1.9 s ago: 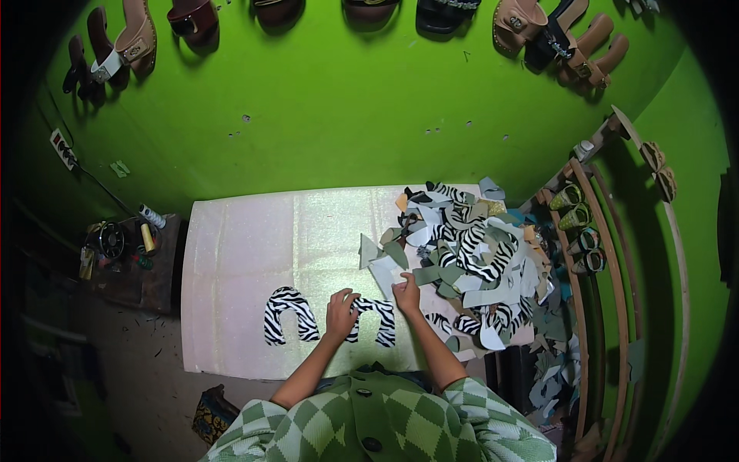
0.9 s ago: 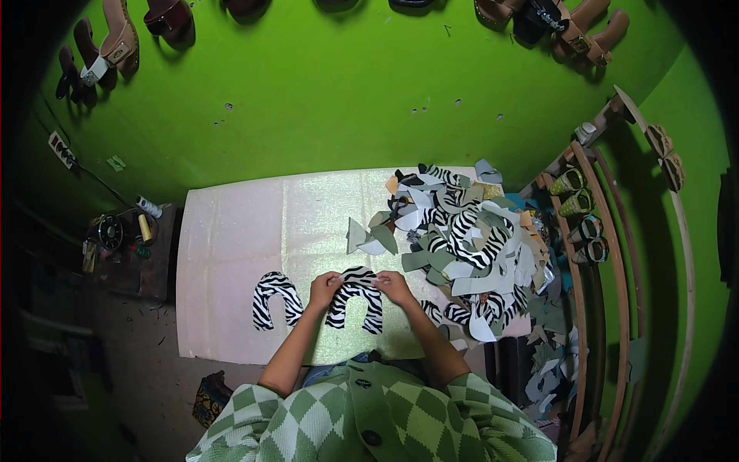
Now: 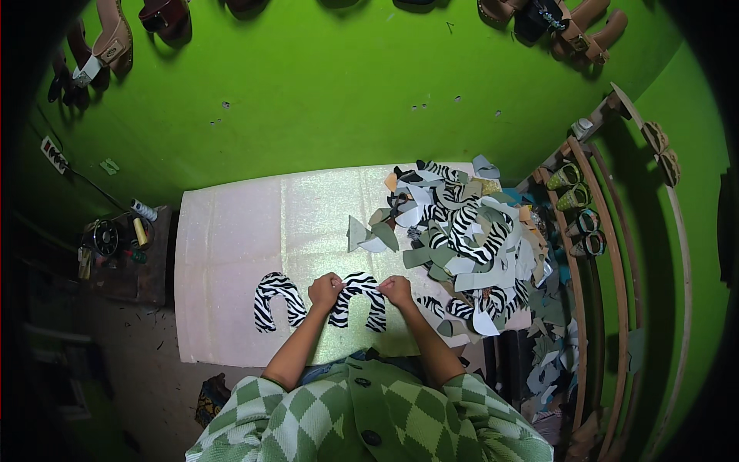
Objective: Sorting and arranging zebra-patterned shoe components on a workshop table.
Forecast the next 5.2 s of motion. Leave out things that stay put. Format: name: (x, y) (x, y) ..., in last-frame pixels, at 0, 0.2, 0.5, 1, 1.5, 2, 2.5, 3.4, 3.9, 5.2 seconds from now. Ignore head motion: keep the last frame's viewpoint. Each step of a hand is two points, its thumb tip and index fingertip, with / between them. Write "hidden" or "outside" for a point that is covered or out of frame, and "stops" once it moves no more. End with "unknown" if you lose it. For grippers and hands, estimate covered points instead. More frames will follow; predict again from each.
zebra U-shaped shoe upper: (360, 292) (360, 292) (360, 292) (359, 292) (362, 291) (362, 291) (362, 291) (363, 291) (360, 294) (331, 278)
zebra toe piece with grey backing: (360, 281) (360, 281) (360, 281) (359, 280) (360, 280) (360, 280) (360, 280) (359, 281) (360, 283) (328, 266)
left hand: (345, 285)/(338, 283) (344, 286)/(338, 283) (345, 286)/(339, 285) (350, 296)/(351, 287) (346, 305)/(353, 289) (339, 306)/(343, 288) (344, 307)/(341, 289) (346, 303)/(349, 289) (340, 298)/(336, 286) (312, 276)/(311, 272)
right hand: (376, 288)/(382, 287) (376, 289)/(382, 288) (376, 289)/(382, 288) (373, 296)/(366, 288) (375, 299)/(363, 286) (388, 302)/(374, 290) (387, 304)/(380, 292) (390, 304)/(379, 292) (380, 297)/(382, 290) (352, 275)/(352, 272)

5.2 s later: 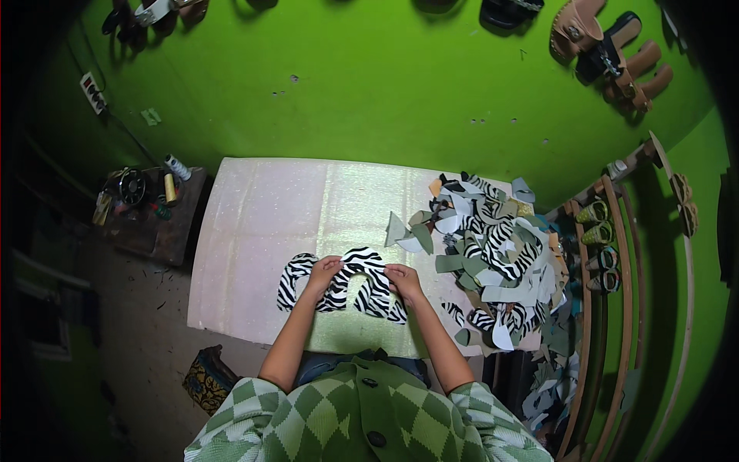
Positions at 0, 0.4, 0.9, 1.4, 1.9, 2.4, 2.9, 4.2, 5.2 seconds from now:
zebra U-shaped shoe upper: (364, 269) (309, 271) stops
zebra toe piece with grey backing: (363, 256) (308, 260) stops
zebra U-shaped shoe upper: (396, 310) (396, 310) (396, 310) (396, 310) (396, 310) (396, 310) (396, 310) (396, 281) (390, 281)
zebra toe piece with grey backing: (395, 229) (395, 229) (395, 229) (395, 229) (395, 229) (395, 229) (394, 229) (392, 268) (388, 271)
left hand: (343, 264)/(343, 260) (293, 268)/(289, 262) (293, 269)/(288, 266) (301, 288)/(302, 271) (307, 293)/(302, 272) (348, 270)/(349, 259) (384, 250)/(385, 238) (375, 268)/(376, 266) unknown
right hand: (384, 270)/(383, 267) (329, 270)/(329, 269) (330, 269)/(334, 268) (329, 288)/(321, 270) (332, 288)/(322, 270) (405, 266)/(400, 253) (408, 283)/(401, 269) (404, 278)/(405, 276) (401, 280)/(409, 276)

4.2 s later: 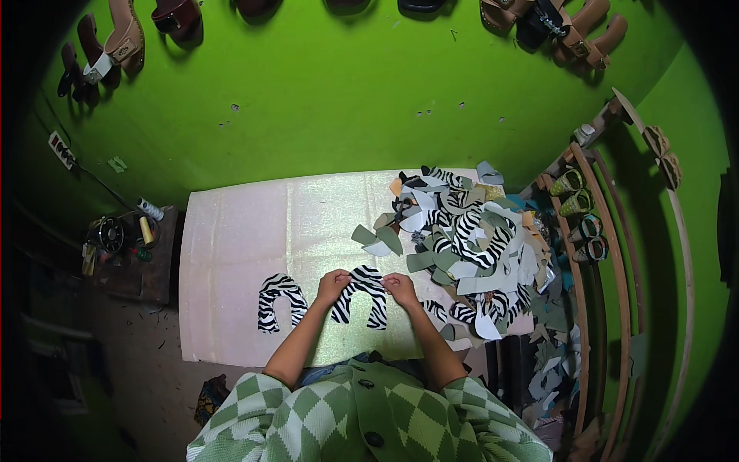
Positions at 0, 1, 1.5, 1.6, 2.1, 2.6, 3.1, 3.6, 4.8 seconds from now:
right hand: (380, 282)/(382, 280) (378, 284)/(386, 279) (378, 286)/(385, 279) (378, 286)/(385, 280) (380, 287)/(383, 282) (374, 299)/(364, 284) (375, 296)/(366, 285) (389, 298)/(384, 288) (377, 292)/(382, 294)

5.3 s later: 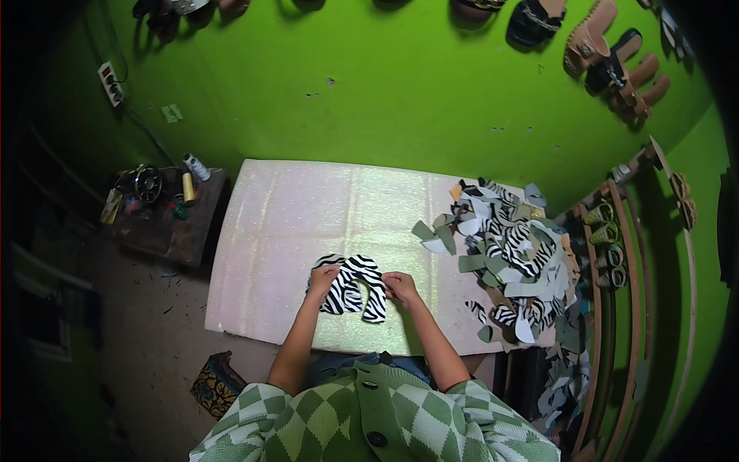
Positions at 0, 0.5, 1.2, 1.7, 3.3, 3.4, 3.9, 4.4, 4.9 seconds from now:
zebra U-shaped shoe upper: (360, 274) (338, 273) stops
zebra toe piece with grey backing: (360, 262) (338, 263) stops
zebra U-shaped shoe upper: (527, 266) (527, 266) (527, 266) (527, 266) (468, 283) (467, 284) (437, 300) stops
small zebra toe piece: (476, 310) (476, 310) (476, 310) (476, 310) (476, 310) (476, 310) (476, 310) (474, 308) (440, 298)
left hand: (339, 269)/(341, 268) (319, 272)/(316, 271) (325, 288)/(325, 270) (389, 285)/(392, 273) (406, 302)/(409, 295) (403, 301)/(406, 293) (409, 310)/(414, 292) (410, 320)/(416, 298) (408, 319)/(415, 304)
right hand: (382, 278)/(380, 278) (359, 270)/(360, 270) (350, 289)/(348, 270) (485, 270)/(490, 256) (475, 288)/(475, 288) (468, 292)/(468, 292) (462, 310)/(471, 295) (464, 313)/(473, 303) (433, 294)/(435, 287)

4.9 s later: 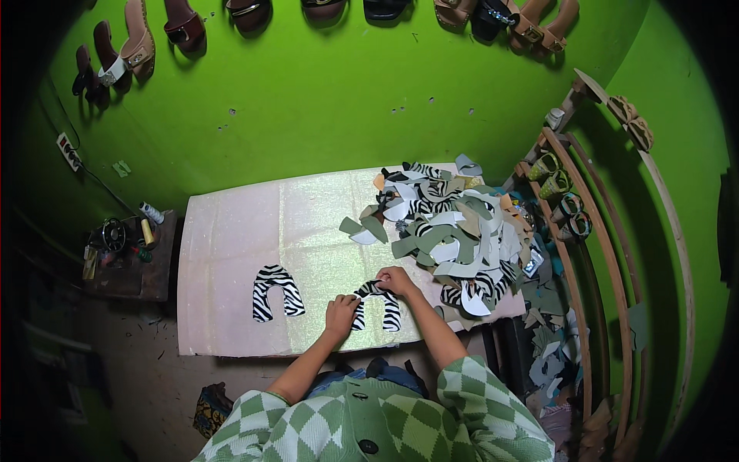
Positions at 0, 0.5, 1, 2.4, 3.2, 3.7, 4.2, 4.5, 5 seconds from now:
left hand: (356, 315)/(359, 299) (354, 311)/(363, 295) (354, 309)/(366, 293) (356, 309)/(366, 292) (358, 307)/(367, 293) (359, 306)/(370, 291) (362, 304)/(372, 290) (354, 304)/(365, 292) (346, 306)/(351, 290)
right hand: (377, 286)/(377, 279) (375, 288)/(377, 281) (375, 288)/(377, 280) (375, 294)/(388, 280) (386, 294)/(390, 283) (390, 294)/(397, 283) (380, 292)/(398, 281) (382, 292)/(398, 279) (387, 291)/(395, 281)

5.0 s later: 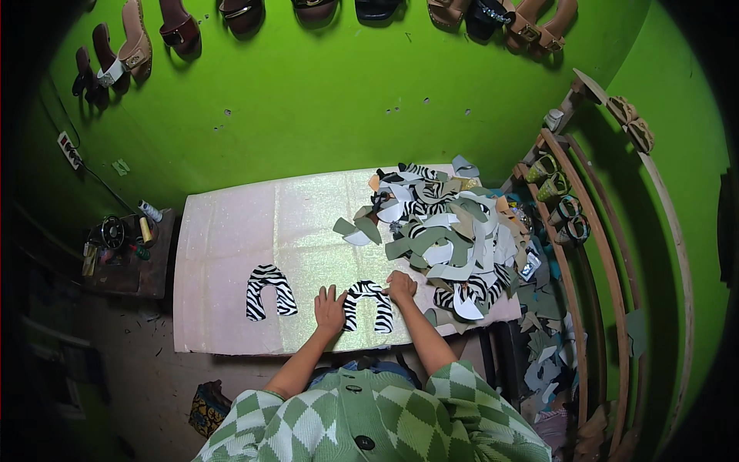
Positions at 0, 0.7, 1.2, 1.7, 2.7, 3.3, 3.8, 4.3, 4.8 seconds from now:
zebra U-shaped shoe upper: (369, 293) (366, 305) (321, 299) (274, 281) stops
small zebra toe piece: (365, 286) (365, 297) (321, 290) (273, 273) stops
zebra U-shaped shoe upper: (473, 290) (473, 290) (473, 290) (473, 290) (473, 290) (473, 290) (461, 290) (448, 285) (423, 271)
white half-round piece: (465, 307) (465, 307) (465, 307) (465, 307) (465, 307) (465, 307) (462, 303) (460, 304) (405, 290)
left hand: (340, 306)/(345, 291) (352, 308)/(346, 303) (304, 296)/(304, 295) (260, 284)/(258, 282) (276, 307)/(270, 285) (306, 293)/(307, 282) (435, 302)/(431, 288) (424, 278)/(425, 276) (388, 258)/(389, 255)
right hand: (382, 292)/(390, 283) (382, 301)/(382, 302) (339, 293)/(341, 297) (290, 271)/(294, 272) (289, 297)/(281, 279) (388, 290)/(388, 274) (457, 311)/(487, 284) (472, 287)/(475, 272) (455, 283)/(457, 271)

